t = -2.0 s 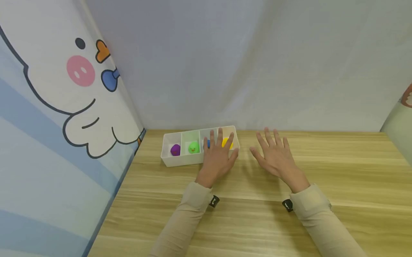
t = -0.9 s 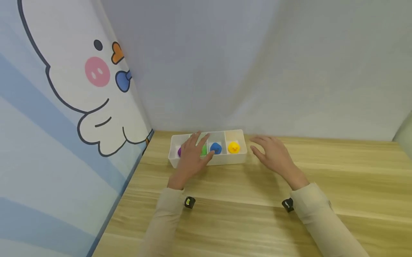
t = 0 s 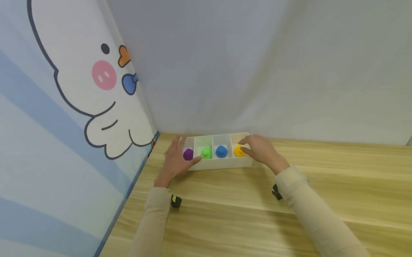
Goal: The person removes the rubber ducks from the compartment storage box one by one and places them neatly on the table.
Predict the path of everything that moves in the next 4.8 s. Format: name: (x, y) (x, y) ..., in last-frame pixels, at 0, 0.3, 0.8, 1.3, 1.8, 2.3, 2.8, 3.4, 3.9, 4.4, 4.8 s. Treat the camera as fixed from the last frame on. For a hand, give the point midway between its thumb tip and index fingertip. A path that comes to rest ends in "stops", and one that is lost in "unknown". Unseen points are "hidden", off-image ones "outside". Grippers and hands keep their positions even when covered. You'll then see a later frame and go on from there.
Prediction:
yellow rubber duck: (239, 151) (239, 151) (239, 152) (240, 151) (239, 146) (244, 142) (255, 142) (261, 147) (263, 152) (268, 154) (269, 156)
white compartment storage box: (214, 152) (214, 152) (214, 152) (214, 152) (214, 152) (214, 152) (214, 152) (214, 152) (215, 153) (219, 154) (223, 155)
right hand: (236, 147) (234, 148) (235, 149) (235, 148) (235, 145) (240, 141) (250, 140) (255, 145) (258, 148) (261, 151) (262, 153)

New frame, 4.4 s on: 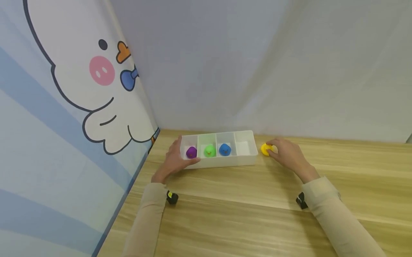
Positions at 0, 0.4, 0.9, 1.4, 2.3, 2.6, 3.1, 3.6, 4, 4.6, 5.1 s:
right hand: (261, 147) (262, 149) (262, 149) (261, 142) (248, 140) (241, 142) (231, 145) (226, 147) stops

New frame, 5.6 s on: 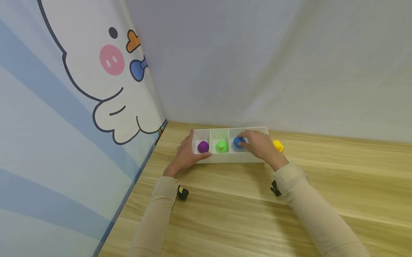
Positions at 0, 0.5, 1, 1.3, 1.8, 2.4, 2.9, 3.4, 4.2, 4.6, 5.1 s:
blue rubber duck: (239, 142) (241, 138) (244, 134) (250, 133) (259, 133) (268, 134) (273, 134) (282, 136) (290, 142) (291, 144) (292, 147)
right hand: (234, 140) (236, 137) (239, 133) (244, 133) (253, 133) (262, 134) (267, 134) (275, 135) (282, 140) (283, 142) (284, 144)

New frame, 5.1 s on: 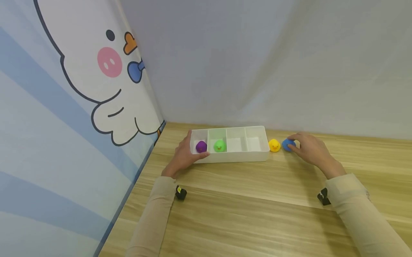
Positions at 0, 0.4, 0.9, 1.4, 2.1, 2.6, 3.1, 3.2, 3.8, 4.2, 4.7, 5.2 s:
right hand: (281, 142) (281, 143) (281, 144) (281, 142) (277, 139) (272, 136) (264, 135) (262, 135) (253, 136) (247, 137) (241, 137) (235, 138)

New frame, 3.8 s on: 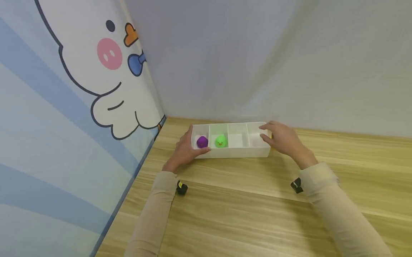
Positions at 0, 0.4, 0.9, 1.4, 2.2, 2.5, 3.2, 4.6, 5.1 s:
right hand: (255, 132) (249, 133) (242, 134) (236, 134) (226, 136) (223, 136) (218, 137) (215, 139) (215, 140)

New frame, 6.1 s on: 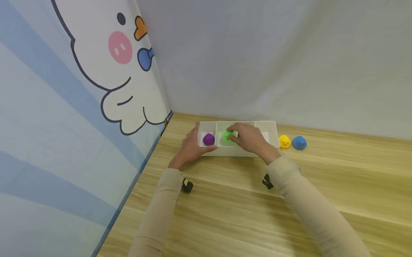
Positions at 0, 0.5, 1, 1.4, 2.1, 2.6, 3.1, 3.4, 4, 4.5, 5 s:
green rubber duck: (228, 136) (227, 133) (232, 133) (238, 134) (250, 135) (255, 134) (263, 134) (267, 133) (273, 134) (280, 133) (290, 133)
right hand: (224, 134) (223, 132) (228, 131) (234, 132) (247, 133) (252, 133) (259, 133) (263, 133) (269, 133) (276, 132) (285, 132)

